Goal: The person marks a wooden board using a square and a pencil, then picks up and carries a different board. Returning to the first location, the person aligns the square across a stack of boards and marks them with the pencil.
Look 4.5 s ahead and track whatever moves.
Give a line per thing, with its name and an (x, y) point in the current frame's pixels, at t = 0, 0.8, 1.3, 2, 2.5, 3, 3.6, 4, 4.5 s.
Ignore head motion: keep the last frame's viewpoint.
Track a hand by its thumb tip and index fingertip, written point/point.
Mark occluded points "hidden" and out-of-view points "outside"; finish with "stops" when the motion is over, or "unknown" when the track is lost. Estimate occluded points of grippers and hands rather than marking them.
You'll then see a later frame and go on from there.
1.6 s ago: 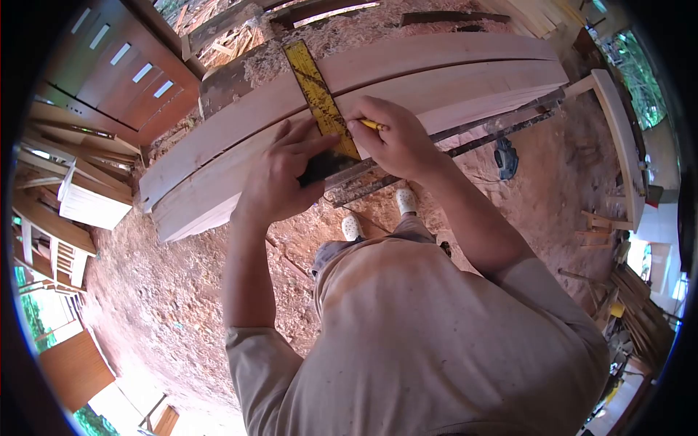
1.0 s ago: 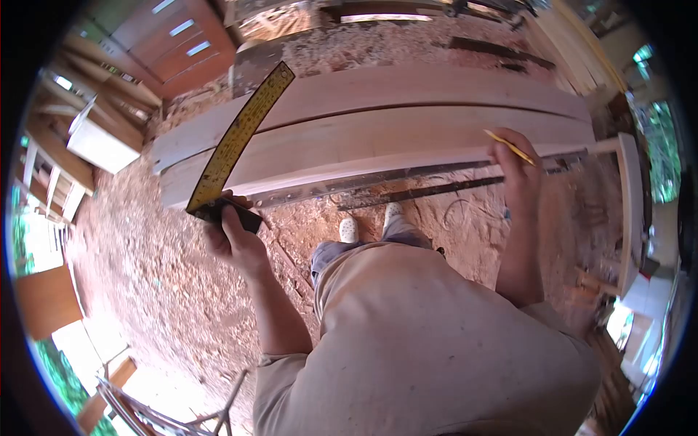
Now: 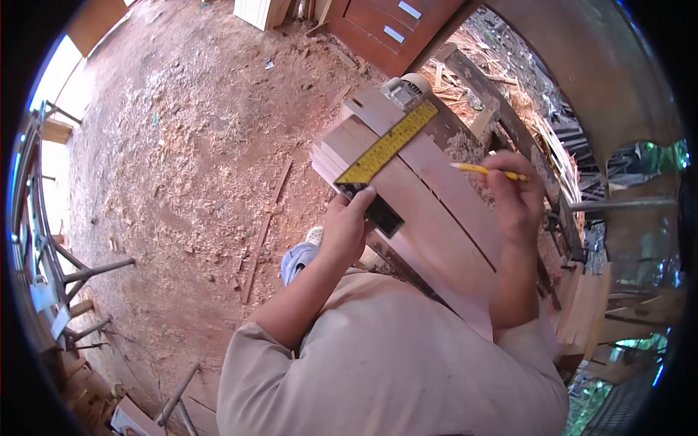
yellow try square with black handle: (378, 153) (372, 168) (370, 170) (371, 169) (374, 164) (372, 164) (376, 160) (365, 174) (366, 154)
yellow pencil: (487, 171) (366, 132) (366, 140) (363, 140) (369, 133) (367, 134) (383, 119) (386, 113) (390, 105)
left hand: (364, 183)/(367, 177) (367, 187)/(382, 195) (367, 187)/(384, 191) (368, 187)/(385, 194) (371, 187)/(385, 195) (370, 185)/(383, 190) (372, 186)/(385, 191) (372, 188)/(385, 192) (363, 177)/(374, 179)
right hand: (495, 167)/(488, 160) (364, 124)/(363, 126) (361, 132)/(362, 137) (357, 131)/(361, 135) (365, 120)/(367, 128) (360, 123)/(362, 130) (377, 109)/(383, 113) (356, 133)/(363, 129) (397, 89)/(388, 97)

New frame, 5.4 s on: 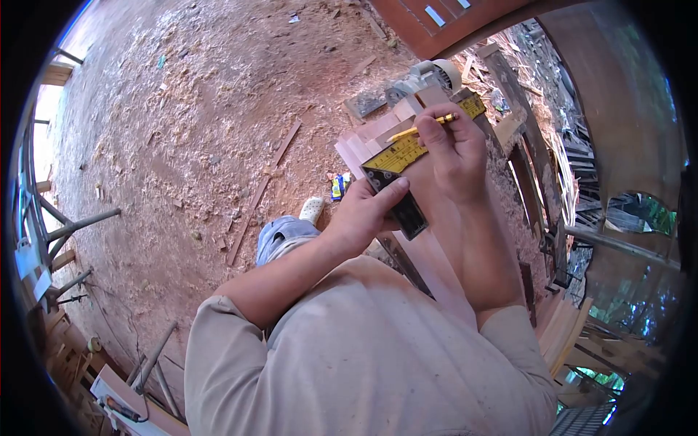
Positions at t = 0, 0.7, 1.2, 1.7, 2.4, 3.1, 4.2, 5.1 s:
yellow try square with black handle: (406, 152) (403, 155) (403, 155) (407, 151) (407, 149) (373, 120) (430, 164) (424, 162)
yellow pencil: (420, 129) (410, 127) (410, 127) (423, 119) (436, 105) hidden (512, 169) (520, 171)
left hand: (402, 174)/(409, 181) (399, 176)/(409, 183) (399, 177)/(408, 182) (400, 174)/(410, 182) (400, 172)/(412, 179) (411, 171)/(415, 155) (492, 198)/(494, 181) (501, 193)/(497, 181)
right hand: (424, 117)/(420, 119) (411, 114)/(410, 118) (410, 112)/(408, 120) (421, 104)/(418, 111) (427, 98)/(431, 100) (569, 142)/(561, 122) (499, 170)/(490, 167) (505, 180)/(501, 161)

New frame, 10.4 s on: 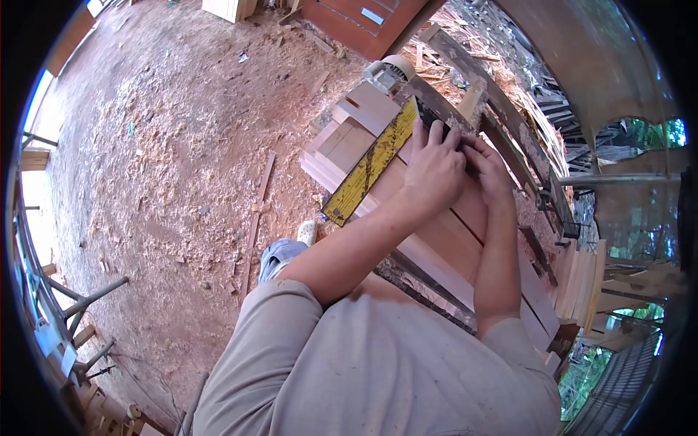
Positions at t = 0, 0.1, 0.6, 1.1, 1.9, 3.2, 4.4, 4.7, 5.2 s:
yellow try square with black handle: (380, 155) (380, 155) (380, 155) (379, 156) (379, 156) (378, 158) (390, 145) (374, 150) (377, 156)
right hand: (466, 144)/(457, 134) (465, 145)/(457, 134) (481, 137)/(477, 127) (494, 132)/(483, 127) (486, 134)/(479, 130) outside (450, 142)/(443, 128) (454, 143)/(447, 134) (456, 141)/(448, 133)

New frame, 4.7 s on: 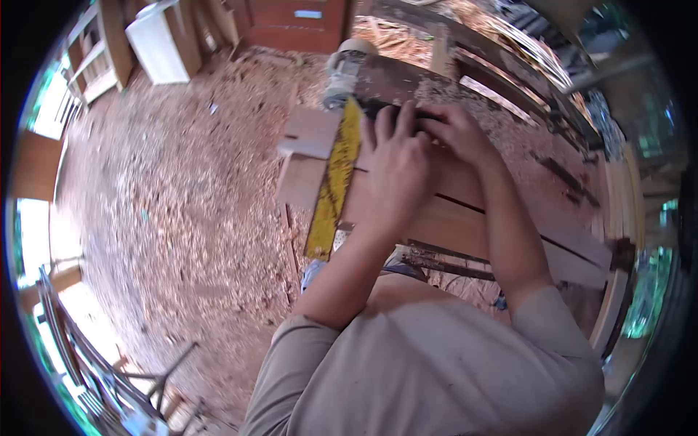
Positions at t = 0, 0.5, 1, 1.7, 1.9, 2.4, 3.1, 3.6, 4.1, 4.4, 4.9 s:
yellow try square with black handle: (340, 169) (351, 168) (357, 165) (360, 170) (359, 171) (358, 170) (354, 172) (355, 168) (354, 170) stops
yellow pencil: hidden hidden hidden hidden hidden hidden hidden (406, 77) (330, 125) (328, 126) (334, 121)
right hand: (420, 122)/(410, 113) (424, 116)/(414, 110) (432, 105)/(424, 106) (431, 120)/(417, 109) (432, 120)/(418, 109) (430, 118)/(417, 109) (442, 93)/(431, 99) (414, 58)/(399, 68) (317, 114)/(326, 121) (317, 118)/(324, 124) (320, 111)/(329, 115)

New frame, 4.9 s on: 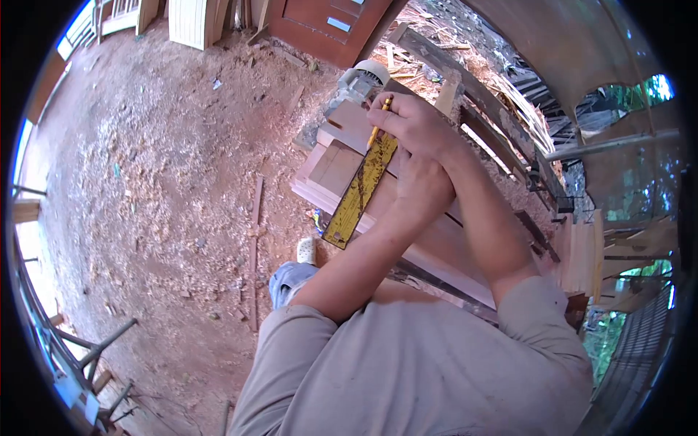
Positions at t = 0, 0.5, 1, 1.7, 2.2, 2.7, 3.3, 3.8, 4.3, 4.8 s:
yellow try square with black handle: (369, 177) (372, 166) (371, 171) (373, 170) (374, 167) (372, 168) (370, 161) (361, 161) stops
yellow pencil: (378, 123) (387, 101) (369, 123) (372, 126) hidden hidden hidden hidden (456, 143) (480, 100)
left hand: (454, 168)/(450, 151) (450, 162)/(446, 139) (459, 163)/(454, 132) (454, 161)/(453, 135) (444, 165)/(438, 157) (446, 168)/(437, 158) (442, 163)/(434, 152) stops
right hand: (371, 110)/(374, 117) (375, 101)/(379, 99) (360, 127)/(364, 124) (362, 116)/(367, 116) (437, 100)/(431, 103) (446, 139)/(437, 134) (444, 139)/(436, 127) (439, 138)/(431, 126) (439, 139)/(432, 126) (489, 95)/(475, 87)

